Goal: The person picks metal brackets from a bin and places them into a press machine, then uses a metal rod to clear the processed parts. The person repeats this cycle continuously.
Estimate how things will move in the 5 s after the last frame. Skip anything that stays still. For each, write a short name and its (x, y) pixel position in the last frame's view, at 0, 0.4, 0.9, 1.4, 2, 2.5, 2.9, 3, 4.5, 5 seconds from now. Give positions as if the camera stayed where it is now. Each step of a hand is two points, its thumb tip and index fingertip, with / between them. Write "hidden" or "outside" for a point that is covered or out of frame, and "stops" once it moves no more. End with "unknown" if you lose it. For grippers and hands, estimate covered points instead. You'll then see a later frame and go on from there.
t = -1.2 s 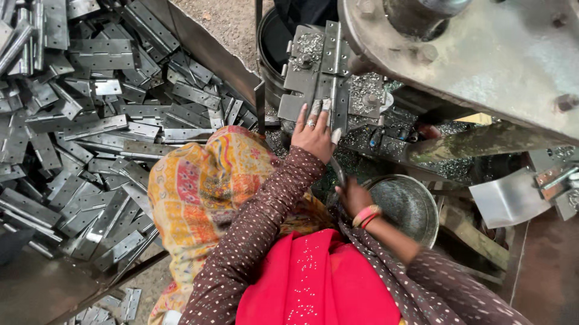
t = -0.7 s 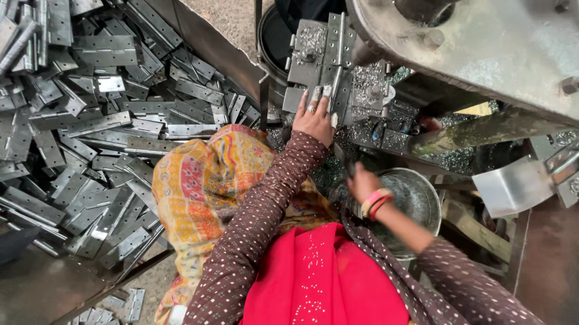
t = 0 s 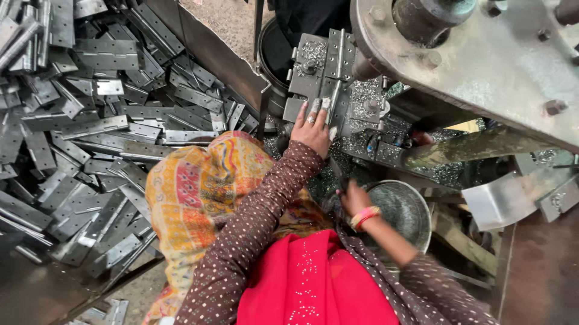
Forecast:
metal rod: (337, 172) (337, 172) (334, 176) (334, 181) (334, 171) (333, 176) (351, 181) (351, 181) (337, 180) (335, 179)
steel hinge bracket: (335, 103) (335, 91) (334, 93) (336, 86) (336, 73) (338, 67) (331, 120) (332, 123) (334, 113) (334, 113)
left hand: (328, 128)/(322, 117) (329, 118)/(325, 109) (329, 118)/(324, 112) (332, 114)/(328, 111) (328, 118)/(327, 113) (324, 110)/(325, 108) (331, 148)/(329, 133) (332, 147)/(331, 137) (325, 140)/(321, 135) (326, 141)/(321, 133)
right hand: (336, 188)/(348, 183) (336, 185)/(349, 184) (335, 189)/(345, 183) (333, 191)/(346, 191) (333, 189)/(344, 182) (331, 193)/(344, 184) (364, 161)/(371, 158) (363, 165)/(370, 162) (336, 194)/(350, 197) (336, 194)/(349, 193)

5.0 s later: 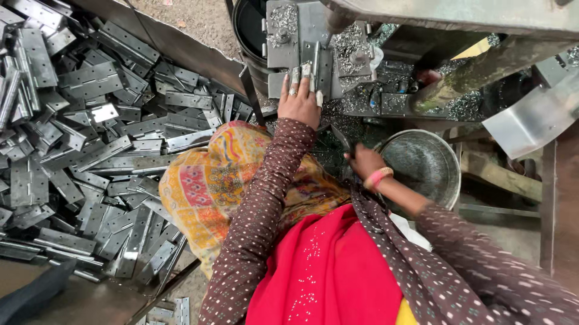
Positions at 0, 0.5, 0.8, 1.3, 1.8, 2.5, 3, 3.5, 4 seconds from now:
metal rod: (341, 138) (341, 138) (344, 139) (343, 137) (341, 136) (343, 132) (343, 132) (338, 134) (340, 116)
steel hinge bracket: (316, 70) (315, 69) (314, 74) (312, 62) (312, 54) (313, 43) (311, 32) (302, 11) (308, 29)
left hand: (316, 101)/(310, 95) (316, 100)/(311, 92) (312, 98)/(310, 92) (319, 85)/(311, 75) (318, 83)/(313, 77) (319, 92)/(310, 88) (313, 71)/(309, 69) (307, 67)/(305, 68) (168, 152)/(161, 144)
right hand: (346, 153)/(360, 149) (345, 153)/(355, 146) (347, 150)/(357, 143) (347, 150)/(358, 142) (347, 147)/(356, 140) (349, 150)/(358, 141) (345, 150)/(357, 141) (341, 146)/(352, 140) (351, 128)/(359, 118)

